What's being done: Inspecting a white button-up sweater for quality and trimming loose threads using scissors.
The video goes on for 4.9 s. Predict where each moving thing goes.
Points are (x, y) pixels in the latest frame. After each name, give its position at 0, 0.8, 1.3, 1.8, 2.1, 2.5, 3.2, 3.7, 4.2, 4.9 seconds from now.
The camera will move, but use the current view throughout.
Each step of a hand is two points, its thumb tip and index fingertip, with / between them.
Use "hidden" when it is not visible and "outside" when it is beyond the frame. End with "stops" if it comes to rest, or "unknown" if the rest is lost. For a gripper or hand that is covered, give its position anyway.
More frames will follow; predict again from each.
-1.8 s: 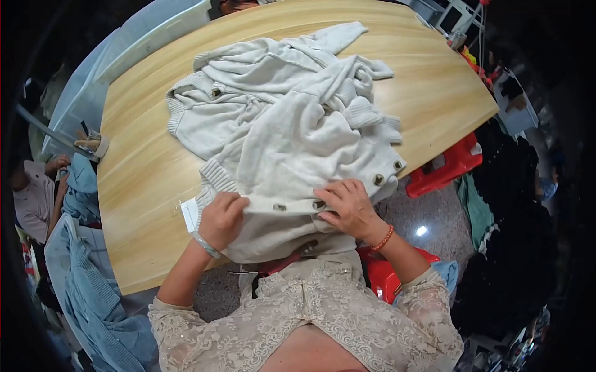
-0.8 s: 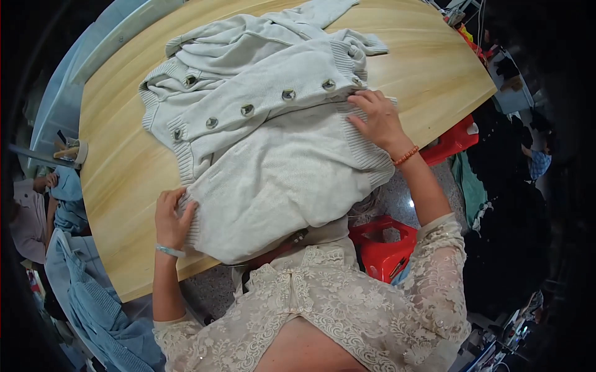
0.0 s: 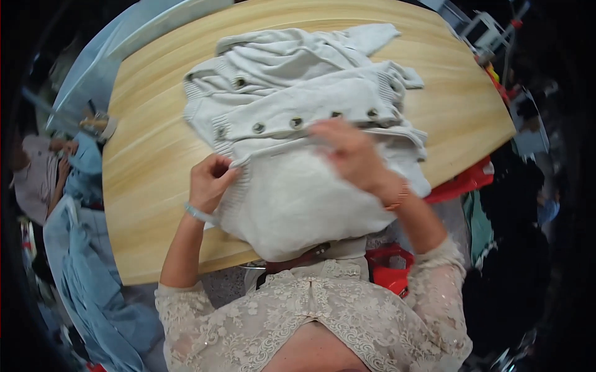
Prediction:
white button-up sweater: (307, 167) (325, 160) (342, 155) (356, 153) (358, 164) (346, 153) (310, 149) (315, 157) (330, 156) (349, 147)
small thread snips: hidden hidden hidden hidden hidden (402, 292) (420, 255) (434, 219) (404, 145) (372, 123)
left hand: (237, 171)/(232, 167) (227, 177)/(223, 169) (356, 124)/(356, 115) (354, 122)/(355, 120) (346, 114)/(345, 114) (338, 100)/(339, 97) (369, 121)/(366, 120) (373, 119)/(372, 120) (363, 121)/(360, 121) (365, 126)/(363, 124)
right hand: (325, 151)/(315, 133) (350, 129)/(350, 114) (369, 124)/(372, 111) (380, 137)/(384, 124) (420, 183)/(424, 173) (417, 280)/(416, 286) (417, 268)/(417, 269) (444, 201)/(436, 196) (397, 149)/(403, 145) (373, 129)/(379, 127)

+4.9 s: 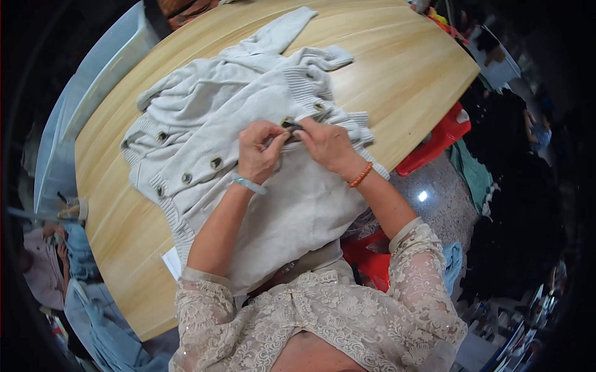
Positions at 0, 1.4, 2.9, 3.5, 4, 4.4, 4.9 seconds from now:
white button-up sweater: (270, 167) (285, 240) (160, 275) (186, 232) (177, 242) (179, 247) (172, 253)
small thread snips: (295, 127) (400, 269) hidden hidden hidden hidden hidden
left hand: (286, 135)/(283, 135) outside (189, 232)/(187, 228) (181, 175)/(178, 168) (193, 190)/(191, 189) (193, 192)/(193, 191) (195, 216)/(193, 201)
right hand: (299, 133)/(306, 128) (405, 260)/(402, 265) (199, 228)/(195, 222) (211, 218)/(204, 214) (205, 210)/(196, 205) (203, 206)/(185, 193) (205, 207)/(191, 198)

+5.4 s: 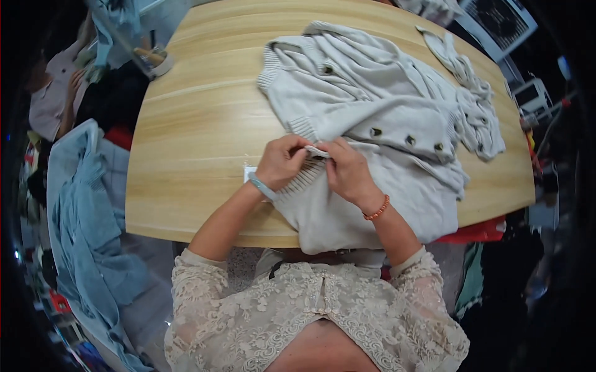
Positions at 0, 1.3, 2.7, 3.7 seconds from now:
white button-up sweater: (368, 167) (409, 168) (411, 177) (421, 176)
left hand: (303, 151)/(309, 149) (338, 137)/(336, 132) (330, 158)/(338, 154) (364, 151)/(366, 144)
right hand: (332, 159)/(322, 148) (349, 157)/(350, 153) (359, 168)/(352, 159) (367, 175)/(369, 168)

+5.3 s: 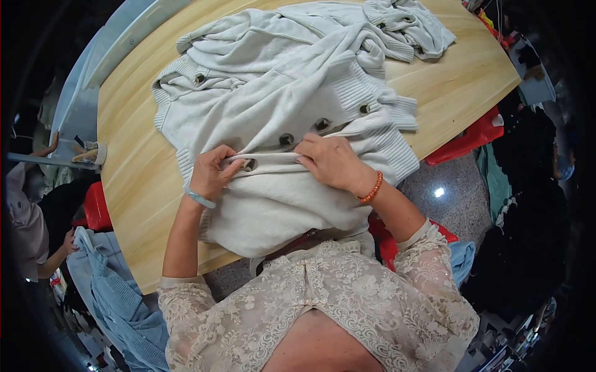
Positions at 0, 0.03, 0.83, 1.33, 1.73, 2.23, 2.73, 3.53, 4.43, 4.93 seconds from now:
white button-up sweater: (293, 153) (293, 153) (289, 143) (284, 155) (282, 156) (284, 160) (306, 149) (293, 141) (307, 145) (298, 149)
left hand: (239, 164)/(237, 159) (238, 160)/(237, 155) (299, 141)/(297, 140) (301, 154)/(303, 144) (296, 151)/(299, 143) (294, 161)/(287, 153) (315, 131)/(320, 122) (326, 155)/(330, 143) (293, 154)/(284, 148) (343, 135)/(346, 128)
right hand: (300, 159)/(301, 153) (300, 160)/(300, 154) (305, 160)/(303, 152) (308, 154)/(303, 137) (317, 151)/(301, 143) (320, 163)/(319, 157) (335, 159)/(336, 151) (338, 157)/(335, 137) (341, 168)/(343, 161) (360, 158)/(362, 155)

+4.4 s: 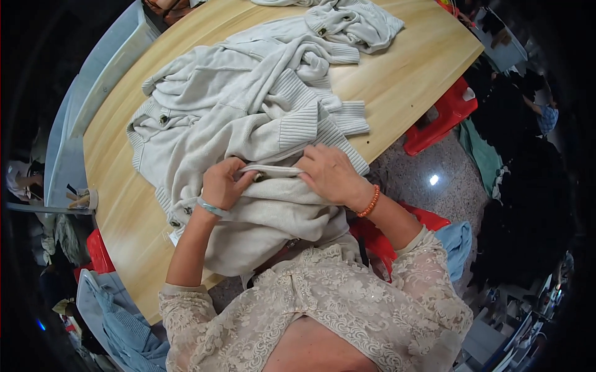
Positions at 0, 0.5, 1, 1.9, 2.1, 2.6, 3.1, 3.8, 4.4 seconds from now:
white button-up sweater: (265, 163) (258, 168) (248, 164) (254, 168) (254, 165) (257, 173) (259, 176) (242, 182) (311, 130)
left hand: (255, 174)/(246, 170) (299, 146)/(301, 139) (306, 142)/(304, 138) (301, 158)/(306, 149) (300, 159)/(305, 152) (299, 168)/(298, 161) (227, 217)/(212, 187) (213, 235)/(205, 217) (293, 176)/(288, 149)
right hand: (302, 178)/(303, 171) (318, 165)/(319, 162) (322, 161)/(318, 153) (324, 160)/(312, 149) (326, 159)/(312, 150) (316, 160)/(306, 162) (331, 153)/(329, 150) (272, 217)/(259, 148) (309, 153)/(320, 115)

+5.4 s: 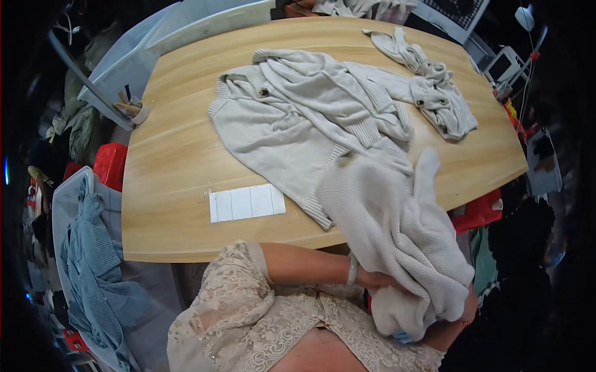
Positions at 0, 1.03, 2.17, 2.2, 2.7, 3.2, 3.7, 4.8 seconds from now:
white button-up sweater: (307, 121) (314, 128) (329, 169) (330, 171) (336, 174) (359, 180) (332, 193) (319, 181)
left hand: (413, 262)/(424, 266) (277, 136)/(272, 115) (286, 154)/(291, 130) (287, 159)/(293, 135) (290, 141)/(303, 130) (196, 131)/(205, 124) (242, 161)/(246, 156) (257, 134)/(249, 129)
right hand: (410, 299)/(418, 259) (392, 204)/(393, 194) (376, 170)/(370, 146) (378, 170)/(371, 146) (411, 153)/(412, 147) (457, 189)/(456, 180) (422, 176)/(422, 175) (368, 126)/(366, 122)

